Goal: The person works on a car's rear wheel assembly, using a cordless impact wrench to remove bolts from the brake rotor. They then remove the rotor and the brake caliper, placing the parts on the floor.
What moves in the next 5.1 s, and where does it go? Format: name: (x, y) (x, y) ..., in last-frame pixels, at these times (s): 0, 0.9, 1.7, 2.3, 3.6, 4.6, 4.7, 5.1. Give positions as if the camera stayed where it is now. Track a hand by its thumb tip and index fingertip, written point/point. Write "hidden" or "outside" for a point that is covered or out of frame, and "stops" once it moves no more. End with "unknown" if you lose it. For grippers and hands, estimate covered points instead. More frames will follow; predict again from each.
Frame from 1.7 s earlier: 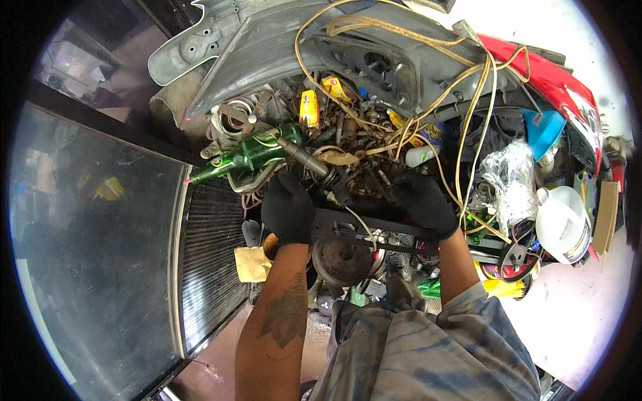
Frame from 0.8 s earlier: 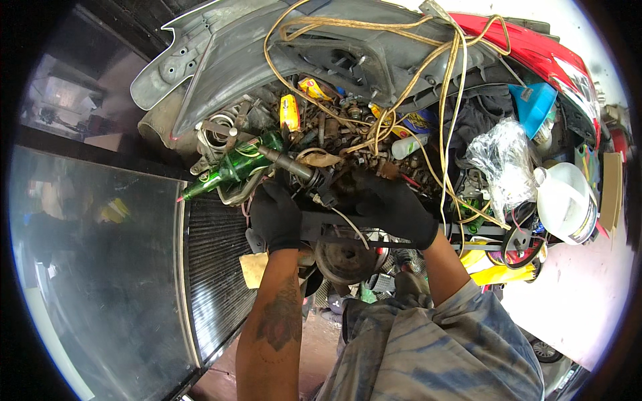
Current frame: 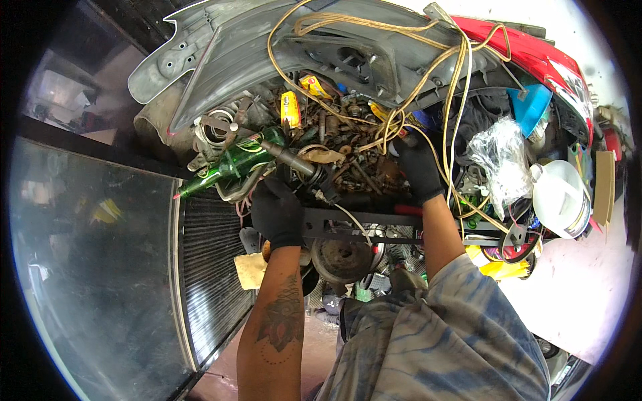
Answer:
small white plastic bottle: (399, 143) (330, 131) stops
tangled yellow cord: (394, 125) (395, 129) (399, 142) (387, 125) stops
right hand: (390, 144)/(397, 136) (439, 192)/(439, 163) (459, 190)/(452, 164) (414, 205)/(415, 196) (399, 187)/(407, 174) (391, 197)/(387, 185) (391, 188)/(394, 169) (390, 147)/(395, 136)

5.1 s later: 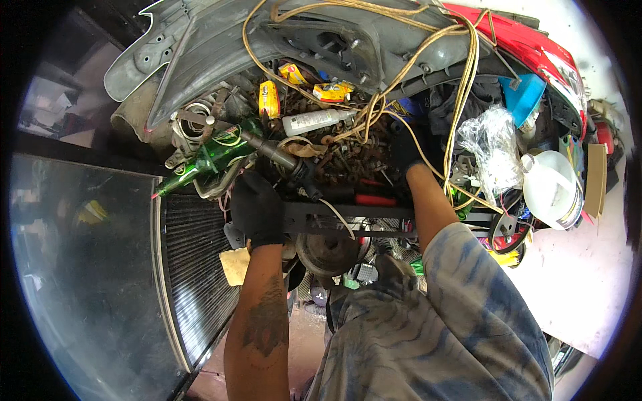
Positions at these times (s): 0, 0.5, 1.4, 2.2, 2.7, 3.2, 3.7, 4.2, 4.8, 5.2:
rusty bolt: hidden hidden (353, 216) outside outside outside (140, 398) (106, 369) (124, 368) (133, 367)
left hand: (251, 171)/(254, 173) (261, 167)/(267, 175) (255, 164)/(255, 170) outside outside outside (142, 400)/(145, 397) (107, 372)/(109, 370) (117, 372)/(118, 369) (141, 367)/(141, 365)
right hand: (380, 137)/(385, 125) (396, 136)/(387, 129) (364, 220)/(340, 206) outside outside outside (137, 399)/(138, 397) (105, 369)/(105, 369) (110, 369)/(111, 368) (134, 362)/(134, 361)

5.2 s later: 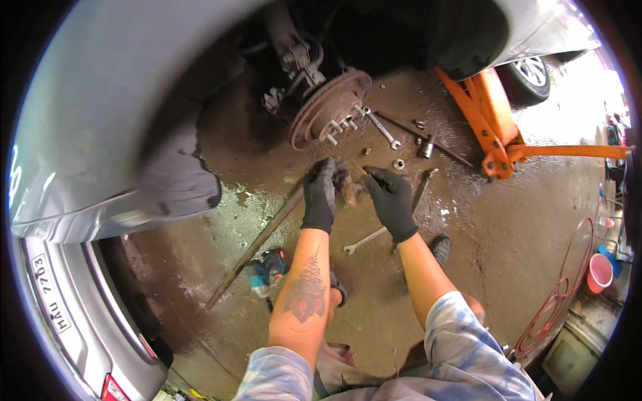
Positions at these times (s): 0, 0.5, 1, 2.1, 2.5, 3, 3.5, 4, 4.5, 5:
rusty bolt: (326, 283) (332, 139) (330, 140) (326, 141) (329, 139) stops
dark socket with adapter: (313, 174) (313, 174) (313, 174) (313, 174) (313, 174) (313, 174) (313, 174) (312, 173) (321, 161) (354, 167)
left hand: (328, 159)/(337, 159) (316, 143)/(326, 136) (320, 138)/(333, 127) (325, 137)/(339, 132) (323, 138)/(335, 127) (321, 137)/(333, 125) (327, 135)/(340, 127) (242, 221)/(240, 213) (267, 278)/(263, 276) (263, 269)/(257, 271)
right hand: (365, 179)/(367, 174) (337, 147)/(340, 139) (337, 144)/(338, 139) (337, 147)/(341, 143) (338, 144)/(339, 149) (328, 147)/(332, 138) (339, 142)/(334, 140) (325, 170)/(316, 165) (335, 162)/(336, 158) (385, 178)/(390, 177)

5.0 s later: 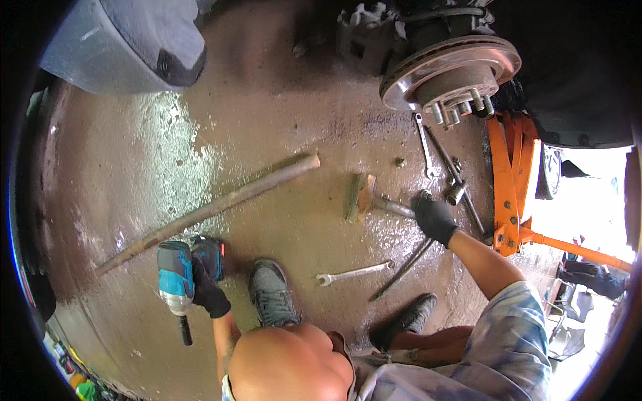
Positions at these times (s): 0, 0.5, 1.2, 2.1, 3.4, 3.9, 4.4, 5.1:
teal cordless impact wrench: (183, 271) (286, 218) (425, 321) (440, 316) (418, 289) (428, 310) (439, 300) (475, 260)
dark socket with adapter: (400, 173) (452, 208) (494, 259) hidden (504, 231) (481, 267) (508, 273) (482, 180)
black impact socket: (186, 331) (228, 179) (443, 284) hidden (488, 188) stops
left hand: (188, 259)/(177, 259) (291, 236)/(278, 213) (376, 313)/(419, 283) (405, 323)/(425, 297) (413, 239)/(420, 236) (400, 303)/(414, 274) (436, 287)/(438, 282) (443, 290)/(461, 225)
right hand: (413, 207)/(416, 207) (458, 207)/(454, 199) (478, 285)/(475, 253) (437, 290)/(442, 275) (507, 219)/(494, 208) (485, 255)/(477, 257) (498, 274)/(509, 257) (439, 261)/(452, 227)

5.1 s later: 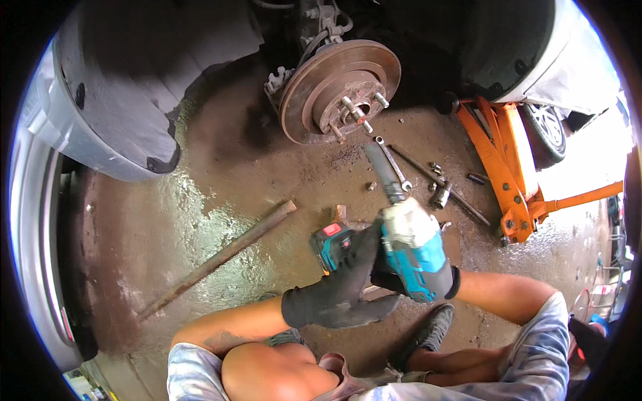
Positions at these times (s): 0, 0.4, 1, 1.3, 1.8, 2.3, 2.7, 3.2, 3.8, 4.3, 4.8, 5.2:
teal cordless impact wrench: (411, 251) (432, 220) (396, 225) (389, 228) (395, 225) (400, 219) (379, 230) (387, 224) (391, 226) stops
dark socket with adapter: (383, 170) (400, 163) (356, 164) (358, 164) (362, 164) (363, 161) (353, 164) (355, 160) (353, 160) stops
left hand: (390, 288)/(385, 220) (356, 256)/(353, 235) (335, 133)/(357, 140) (338, 132)/(359, 144) (337, 141)/(359, 156) (336, 143)/(357, 152) (345, 152)/(363, 163) (357, 159)/(377, 177) (374, 181)/(385, 194) (369, 177)/(384, 190) stops
right hand: (382, 261)/(379, 225) (403, 231)/(401, 227) (364, 239)/(366, 225) (363, 233)/(368, 216) (364, 233)/(369, 215) (364, 230)/(368, 210) (352, 227)/(354, 211) (348, 236)/(353, 223) (353, 231)/(361, 208) (364, 224)/(362, 199) (368, 224)/(362, 200) (365, 228)/(364, 198)

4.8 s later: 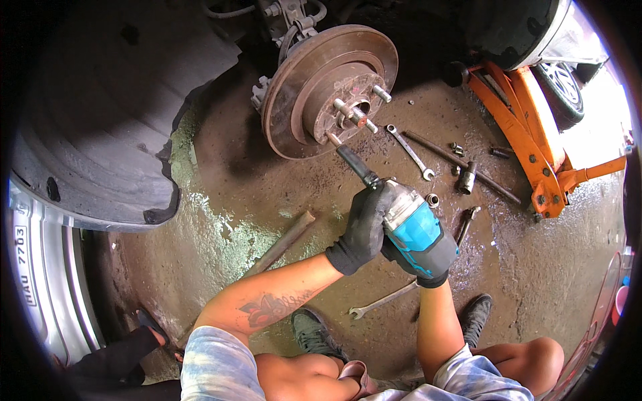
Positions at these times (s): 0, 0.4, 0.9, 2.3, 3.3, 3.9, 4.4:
left hand: (383, 187)/(403, 191) (383, 186)/(402, 191) (386, 187)/(404, 191) (385, 183)/(407, 190) (386, 173)/(409, 182) (384, 170)/(415, 180) (383, 169)/(415, 179)
right hand: (388, 235)/(377, 212) (385, 238)/(378, 210) (387, 237)/(379, 212) (392, 236)/(388, 213) (400, 233)/(398, 209) (403, 225)/(402, 204) (406, 220)/(403, 197)

